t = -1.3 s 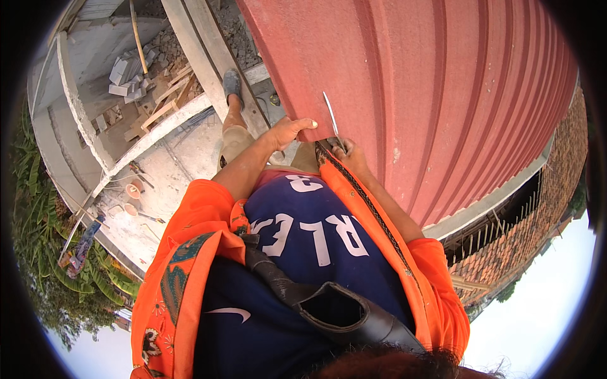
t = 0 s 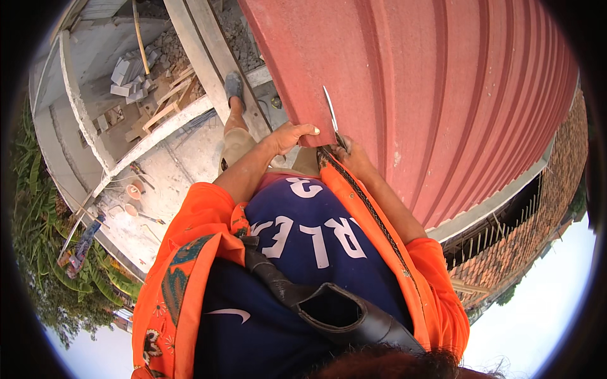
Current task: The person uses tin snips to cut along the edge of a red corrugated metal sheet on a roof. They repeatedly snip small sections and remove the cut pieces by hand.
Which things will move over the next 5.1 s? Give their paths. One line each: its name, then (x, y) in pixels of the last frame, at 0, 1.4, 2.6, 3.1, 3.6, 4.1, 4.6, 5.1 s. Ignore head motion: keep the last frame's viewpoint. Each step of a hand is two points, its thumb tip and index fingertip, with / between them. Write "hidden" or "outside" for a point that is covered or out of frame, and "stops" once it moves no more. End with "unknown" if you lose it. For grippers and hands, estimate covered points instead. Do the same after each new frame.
metal tin snips with black handles: (336, 129) (333, 115) (332, 108) (334, 112) (334, 111) (337, 104) (338, 107) (329, 100)
left hand: (316, 130)/(320, 126) (317, 129)/(324, 123) (315, 127)/(321, 123) (318, 127)/(325, 123) (318, 129)/(327, 122) (322, 122)/(322, 124) (318, 107)/(315, 96) (312, 112)/(316, 101)
right hand: (338, 145)/(334, 143) (334, 129)/(333, 135) (333, 121)/(337, 126) (348, 136)/(336, 129) (340, 139)/(336, 137) (345, 128)/(345, 127) (339, 132)/(345, 130) (337, 125)/(328, 120)

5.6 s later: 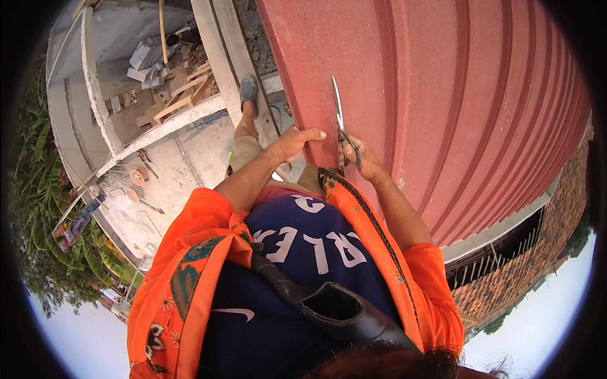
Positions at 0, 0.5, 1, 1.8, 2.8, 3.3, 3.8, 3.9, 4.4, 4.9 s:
metal tin snips with black handles: (340, 123) (341, 124) (343, 125) (341, 114) (340, 104) (340, 101) (340, 100) stops
left hand: (324, 134)/(328, 130) (324, 134)/(328, 127) (325, 136)/(332, 127) (325, 138)/(334, 127) (325, 139)/(334, 130) (326, 141)/(335, 135) (326, 140)/(334, 130) (327, 142)/(335, 133) (320, 127)/(328, 119) (318, 83)/(320, 77)
right hand: (343, 147)/(338, 148) (336, 145)/(341, 151) (335, 147)/(341, 154) (337, 134)/(343, 142) (336, 123)/(347, 132) (338, 120)/(344, 129) (332, 123)/(345, 131) (338, 117)/(347, 128) (326, 121)/(347, 129) (324, 120)/(347, 129)

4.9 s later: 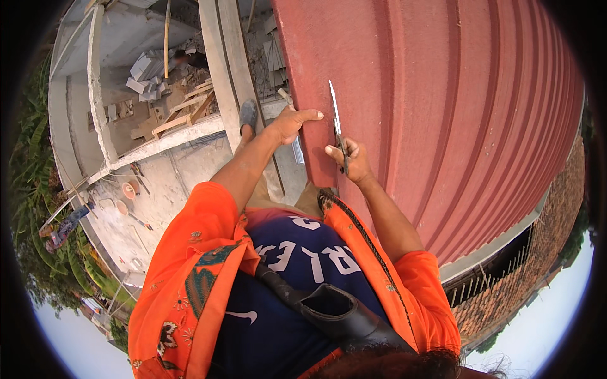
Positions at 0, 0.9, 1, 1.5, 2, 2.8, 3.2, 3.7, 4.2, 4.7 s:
metal tin snips with black handles: (338, 127) (340, 128) (339, 128) (341, 127) (342, 125) (340, 118) (340, 114) (340, 111) stops
left hand: (321, 114)/(322, 107) (321, 114)/(325, 115) stops
right hand: (325, 148)/(345, 157) (346, 153)/(344, 149) (352, 154)/(345, 148) (343, 144)/(341, 152) (342, 140)/(345, 154) (340, 135)/(343, 145) (340, 132)/(344, 144) (339, 126)/(345, 140) stops

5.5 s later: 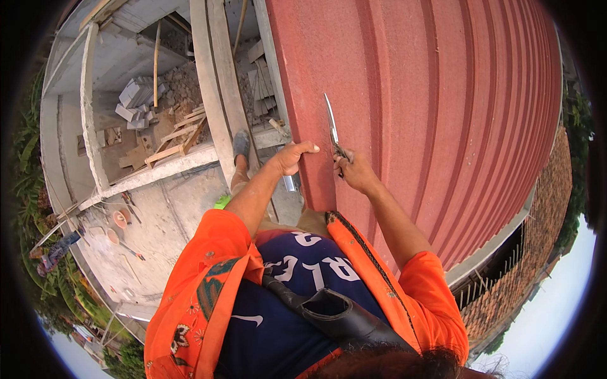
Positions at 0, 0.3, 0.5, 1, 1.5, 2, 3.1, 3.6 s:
metal tin snips with black handles: (334, 135) (333, 126) (331, 123) (333, 126) (333, 124) (331, 116) (332, 126) (328, 106)
right hand: (337, 155)/(335, 162) (336, 146)/(335, 154) (334, 138)/(335, 150) (334, 145)/(334, 150) (337, 142)/(336, 150) (334, 130)/(337, 143) (337, 146)/(336, 154) (331, 121)/(333, 134)

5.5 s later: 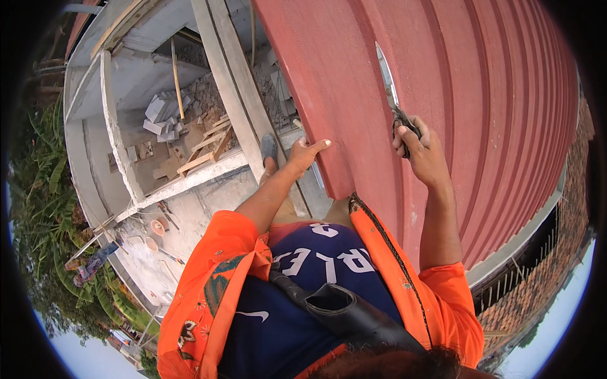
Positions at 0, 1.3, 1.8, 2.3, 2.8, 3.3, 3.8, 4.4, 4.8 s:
metal tin snips with black handles: (393, 99) (362, 137) (365, 124) (367, 122) (341, 90) (338, 86) (338, 85) (333, 76) (332, 72)
left hand: (326, 141)/(318, 139) (322, 113)/(310, 110) (329, 122)/(328, 119) (329, 134)/(339, 130) (332, 134)/(343, 126) (332, 135)/(340, 130) stops
right hand: (399, 126)/(397, 133) (351, 166)/(363, 166) (359, 151)/(369, 153) (380, 145)/(375, 152) (348, 102)/(348, 124) (344, 97)/(347, 115) (337, 96)/(345, 112) (334, 86)/(340, 104) (329, 83)/(337, 99)

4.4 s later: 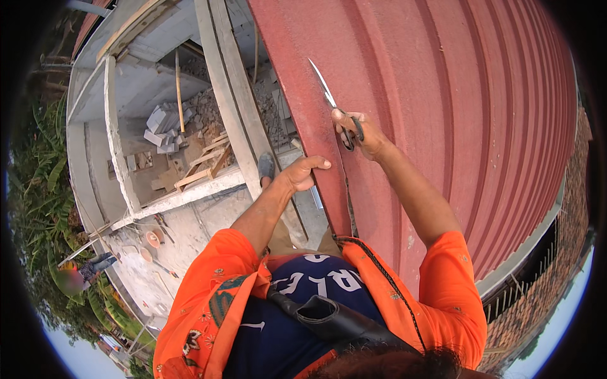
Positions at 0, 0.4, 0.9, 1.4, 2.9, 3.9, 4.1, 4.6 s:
metal tin snips with black handles: (331, 100) (330, 96) (328, 90) (326, 84) (349, 54) (361, 65) (359, 67) (353, 70)
left hand: (327, 163)/(335, 158) (327, 163)/(336, 157) (328, 163)/(335, 159) (329, 164)/(335, 159) (320, 167)/(322, 169) (194, 122)/(201, 124) (221, 93)/(229, 96) (283, 52)/(282, 59)
right hand: (332, 111)/(338, 130) (326, 108)/(335, 125) (324, 102)/(332, 120) (322, 97)/(332, 111) (327, 73)/(353, 74) (340, 81)/(362, 86) (336, 81)/(360, 85) (331, 83)/(355, 88)

